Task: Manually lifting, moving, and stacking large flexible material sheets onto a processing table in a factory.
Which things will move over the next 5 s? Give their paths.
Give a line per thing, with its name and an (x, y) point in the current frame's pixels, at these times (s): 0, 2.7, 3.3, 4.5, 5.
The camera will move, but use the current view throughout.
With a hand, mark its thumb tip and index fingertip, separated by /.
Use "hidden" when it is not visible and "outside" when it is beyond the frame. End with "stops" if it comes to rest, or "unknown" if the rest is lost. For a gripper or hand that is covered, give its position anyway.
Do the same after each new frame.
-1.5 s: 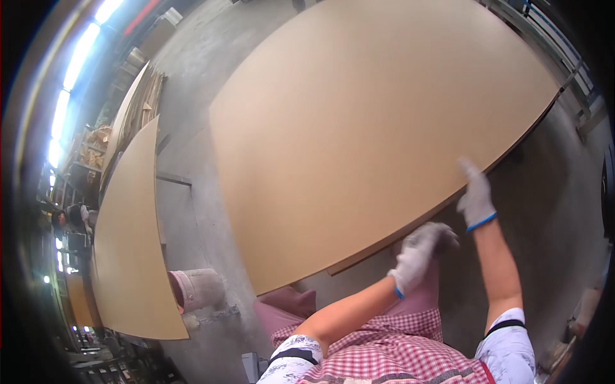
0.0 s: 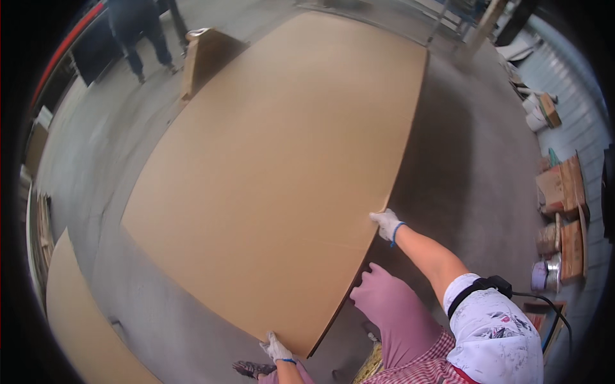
large tan cardboard sheet: (82, 331) (281, 183) (283, 170) (258, 198) (258, 198)
left hand: (274, 331)/(267, 332) (224, 361)/(231, 356) (283, 328)/(280, 328) unknown
right hand: (375, 215)/(375, 210) (414, 176)/(411, 175) (397, 205)/(397, 201) (334, 313)/(325, 301) (359, 353)/(336, 349)

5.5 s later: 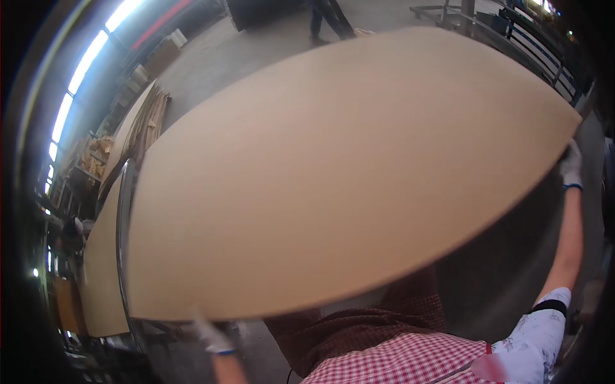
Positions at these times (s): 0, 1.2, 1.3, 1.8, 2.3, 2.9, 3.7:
large tan cardboard sheet: (332, 173) (367, 148) (359, 147) (354, 149) (360, 152) (463, 123) (463, 123)
large tan cardboard sheet: (103, 269) (103, 269) (103, 269) (103, 269) (169, 235) (232, 211) (385, 113)
left hand: (193, 309)/(200, 299) (320, 258)/(315, 259) (323, 257)/(313, 263) (331, 257)/(323, 260) (244, 320)/(243, 309) (187, 345)/(191, 322) (386, 202)/(394, 204)
right hand: (570, 141)/(564, 135) (448, 209)/(446, 206) (449, 211)/(449, 210) (462, 207)/(461, 209) (422, 209)/(422, 204) (352, 235)/(345, 233) (443, 141)/(441, 141)

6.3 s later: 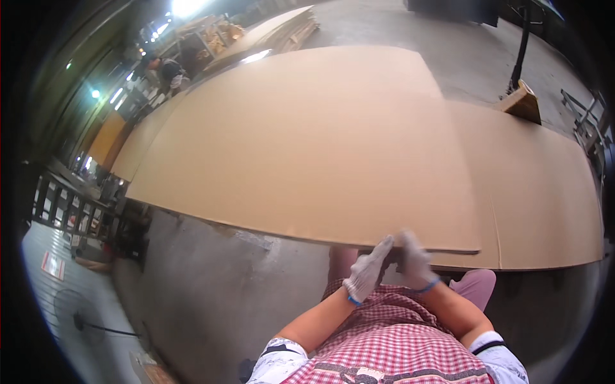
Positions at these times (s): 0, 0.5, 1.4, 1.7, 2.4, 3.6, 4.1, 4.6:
large tan cardboard sheet: (303, 149) (472, 197) (512, 184) (500, 183) (489, 198) (512, 207) stops
large tan cardboard sheet: (139, 144) (139, 144) (139, 144) (139, 144) (139, 144) (300, 164) (438, 220) (524, 190)
left hand: (357, 248)/(354, 231) (177, 234)/(186, 229) (386, 219)/(376, 218) (394, 237)/(391, 235) (409, 246)/(399, 235) (368, 235)/(360, 227) (124, 253)/(128, 242) (439, 238)/(439, 241)

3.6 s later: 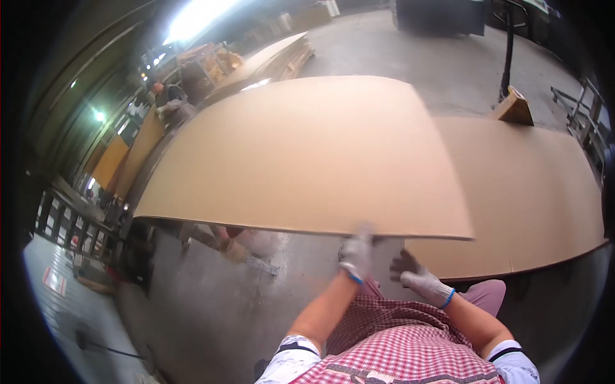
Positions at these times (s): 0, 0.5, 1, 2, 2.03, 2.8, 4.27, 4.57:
large tan cardboard sheet: (303, 158) (443, 197) (520, 169) (508, 195) (509, 195) (497, 193) hidden (535, 244)
large tan cardboard sheet: (137, 154) (137, 154) (137, 154) (137, 154) (137, 154) (137, 154) (523, 151) hidden
left hand: (373, 237)/(365, 230) (123, 263)/(128, 252) (445, 235)/(446, 240) (401, 255)/(396, 252) (402, 255)/(396, 250) (413, 255)/(402, 249) (223, 213)/(230, 208) (516, 251)/(516, 255)
right hand: (403, 275)/(402, 255) (579, 226)/(574, 224) (572, 220)/(569, 219) (503, 273)/(501, 280) (504, 273)/(503, 280) (509, 280)/(508, 283) unknown

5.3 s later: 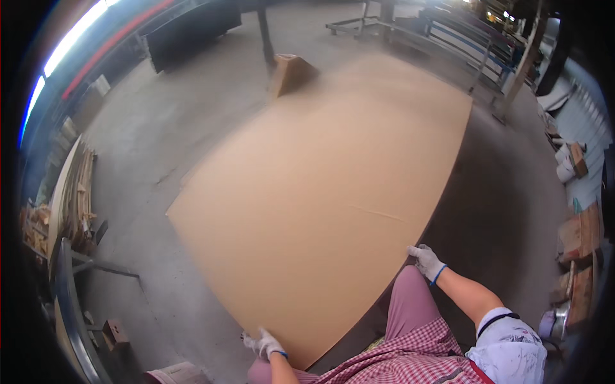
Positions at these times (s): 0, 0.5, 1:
large tan cardboard sheet: (327, 202) (319, 192) (316, 188)
left hand: (261, 333)/(251, 336) (279, 312)/(272, 310) (279, 310)/(272, 311)
right hand: (407, 248)/(411, 249) (410, 229)/(409, 226) (390, 245)/(388, 244)

